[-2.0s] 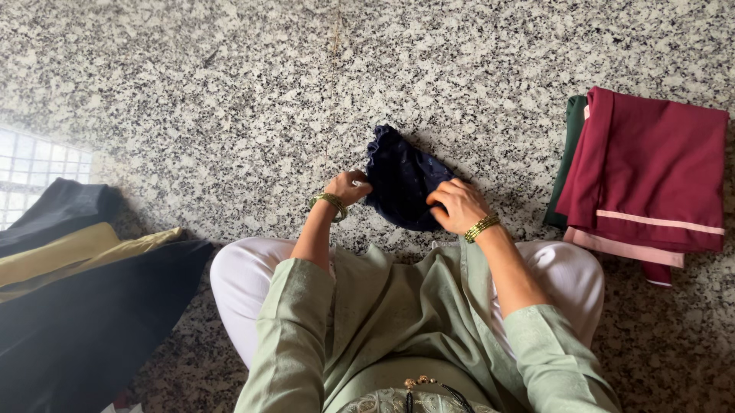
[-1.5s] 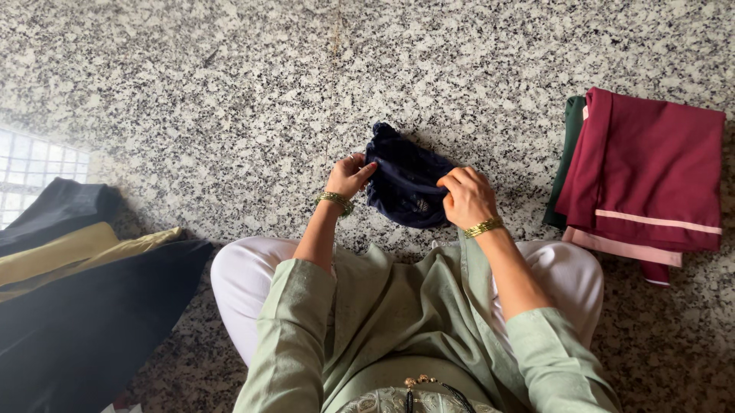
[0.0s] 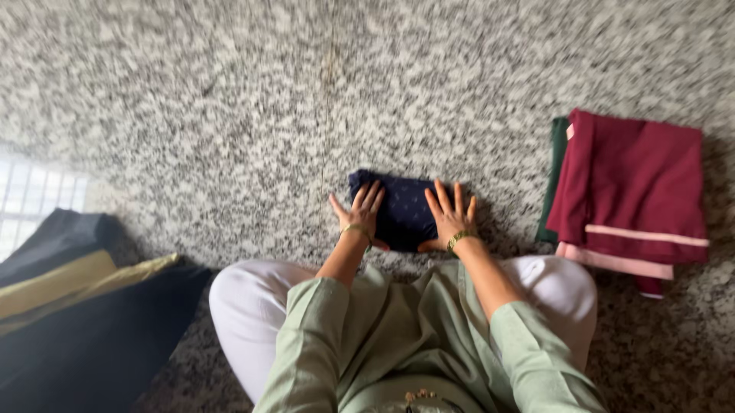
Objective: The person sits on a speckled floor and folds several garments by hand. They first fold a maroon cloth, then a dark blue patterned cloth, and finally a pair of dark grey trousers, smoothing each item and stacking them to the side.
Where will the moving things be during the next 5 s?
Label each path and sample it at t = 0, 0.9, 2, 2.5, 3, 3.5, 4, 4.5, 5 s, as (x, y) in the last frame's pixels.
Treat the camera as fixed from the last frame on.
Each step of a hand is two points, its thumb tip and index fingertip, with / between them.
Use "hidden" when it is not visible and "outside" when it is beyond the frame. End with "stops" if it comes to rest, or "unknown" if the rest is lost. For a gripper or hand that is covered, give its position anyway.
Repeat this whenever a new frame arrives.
left hand: (388, 254)/(381, 188) (391, 223)/(395, 205) (411, 245)/(398, 200) (408, 244)/(399, 199) (399, 252)/(391, 193) (399, 235)/(386, 189) (393, 250)/(371, 188) (383, 222)/(342, 171) (394, 252)/(382, 195)
right hand: (420, 252)/(428, 189) (422, 226)/(409, 212) (428, 228)/(407, 209) (427, 228)/(406, 209) (430, 227)/(410, 205) (410, 235)/(407, 198) (402, 246)/(408, 199) (406, 244)/(417, 197) (401, 247)/(404, 201)

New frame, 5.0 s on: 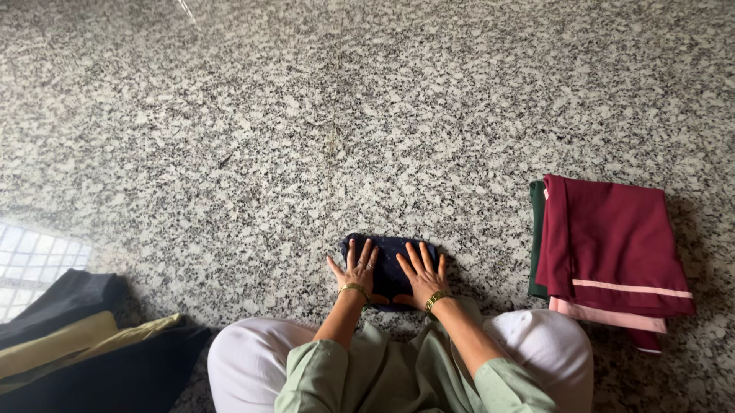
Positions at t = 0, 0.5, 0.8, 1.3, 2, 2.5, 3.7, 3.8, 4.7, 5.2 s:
dark blue patterned cloth: (390, 268) (391, 268) (394, 268) (394, 268) (379, 248) (410, 253) (400, 245) (396, 246) (404, 250) (402, 244)
left hand: (388, 301)/(377, 245) (385, 307)/(374, 244) (385, 307)/(373, 244) (386, 307)/(375, 244) (387, 242)/(380, 244) (401, 238)/(396, 227) (386, 278)/(380, 246) (390, 284)/(379, 249) (397, 303)/(379, 246) (396, 287)/(396, 257)
right hand: (395, 297)/(398, 251) (397, 280)/(407, 244) (416, 268)/(435, 240) (411, 263)/(432, 246) (395, 272)/(397, 249) (379, 303)/(378, 281) (388, 263)/(381, 232) (388, 268)/(386, 236) (428, 260)/(443, 231) (400, 310)/(401, 266)

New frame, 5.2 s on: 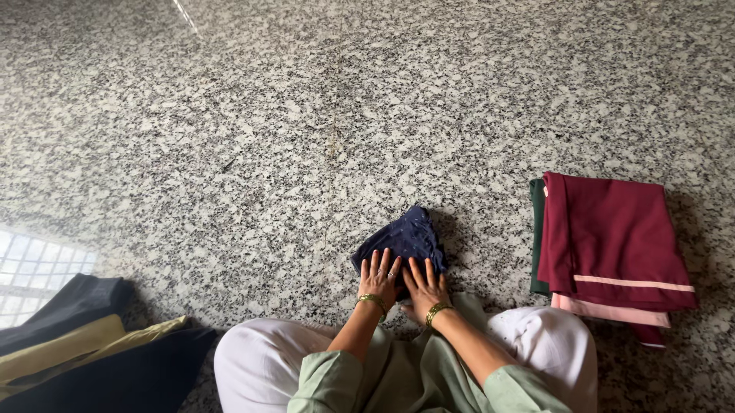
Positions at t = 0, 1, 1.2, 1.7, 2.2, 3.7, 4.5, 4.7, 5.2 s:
right hand: (403, 310)/(403, 265) (416, 295)/(424, 260) (413, 292)/(428, 257) (417, 293)/(429, 256) (417, 277)/(438, 249) (430, 262)/(453, 239) (428, 257)/(440, 251) (424, 265)/(434, 253) (425, 257)/(437, 249)

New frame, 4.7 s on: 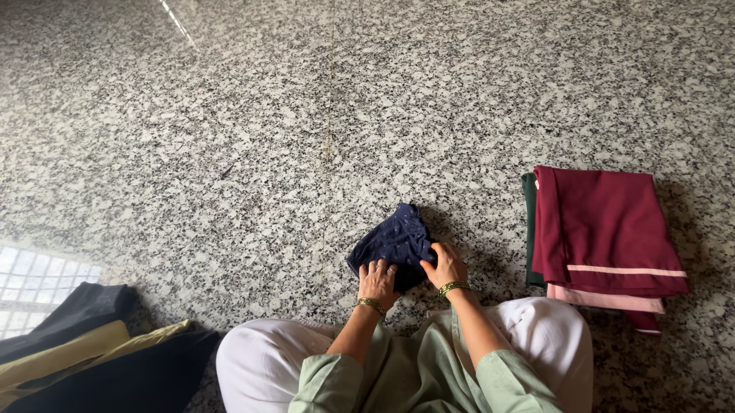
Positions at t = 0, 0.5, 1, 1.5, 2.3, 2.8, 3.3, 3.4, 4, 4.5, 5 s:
dark blue patterned cloth: (397, 245) (397, 247) (395, 248) (407, 243) (412, 242) (405, 269) (407, 268) (406, 267) (413, 266) stops
left hand: (398, 295)/(393, 265) (387, 285)/(393, 265) (389, 283)/(391, 264) (376, 268)/(378, 253) (374, 246)/(365, 234) (377, 259)/(360, 258) (371, 261)/(361, 262) (371, 260)/(361, 262) (383, 265)/(371, 257) (370, 258)/(368, 261) (375, 261)/(371, 253)
right hand: (423, 261)/(433, 248) (423, 252)/(435, 244) (416, 255)/(435, 242) (440, 238)/(441, 232) (449, 223)/(456, 214) (422, 237)/(442, 209) (397, 278)/(395, 255) (397, 278)/(400, 249) (400, 274)/(394, 248) (397, 277)/(398, 247) (399, 280)/(400, 248)

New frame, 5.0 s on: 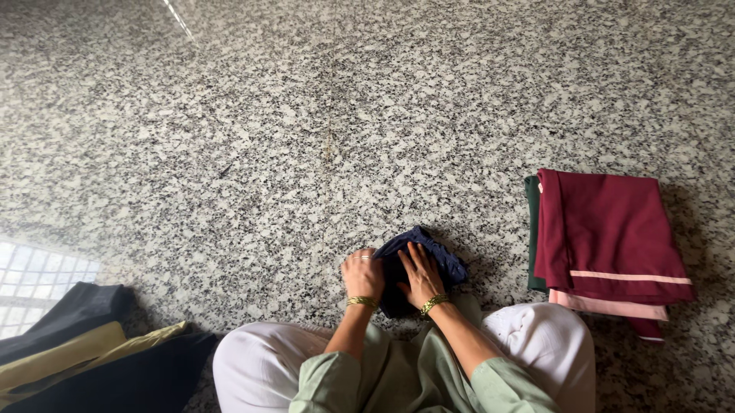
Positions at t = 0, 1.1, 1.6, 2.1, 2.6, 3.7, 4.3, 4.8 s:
dark blue patterned cloth: (413, 267) (411, 267) (412, 266) (413, 258) (396, 256) (397, 245) (400, 262) (392, 256)
right hand: (400, 281)/(401, 249) (410, 286)/(418, 241) (429, 299)/(423, 244) (422, 282)/(418, 273) (419, 263)/(419, 250) (413, 274)/(403, 251) (407, 284)/(422, 246) (413, 318)/(405, 286)

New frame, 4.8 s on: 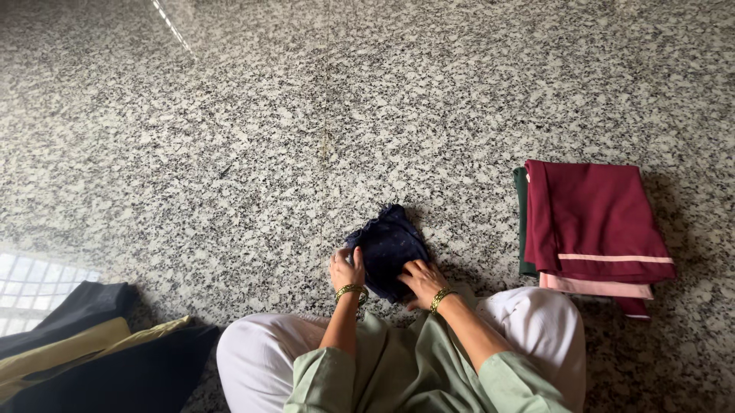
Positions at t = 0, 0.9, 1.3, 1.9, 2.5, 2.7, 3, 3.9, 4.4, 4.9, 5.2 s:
dark blue patterned cloth: (388, 250) (388, 244) (400, 245) (465, 194) (477, 179) stops
dark grey trousers: (122, 375) (122, 375) (122, 375) (122, 375) (122, 375) (122, 375) (122, 375) (122, 375) outside outside outside
left hand: (359, 248)/(349, 251) (372, 261)/(355, 258) (365, 252)/(362, 252) (360, 258)/(358, 256) (367, 262)/(362, 259) (370, 262)/(365, 258) (367, 250)/(355, 241) outside outside outside outside
right hand: (408, 307)/(400, 276) (409, 280)/(388, 263) (400, 270)/(398, 257) (471, 173)/(476, 159) (454, 248)/(461, 221) (448, 255)/(452, 227) (420, 266)/(418, 239) (394, 270)/(388, 254) (406, 276)/(397, 263) stops

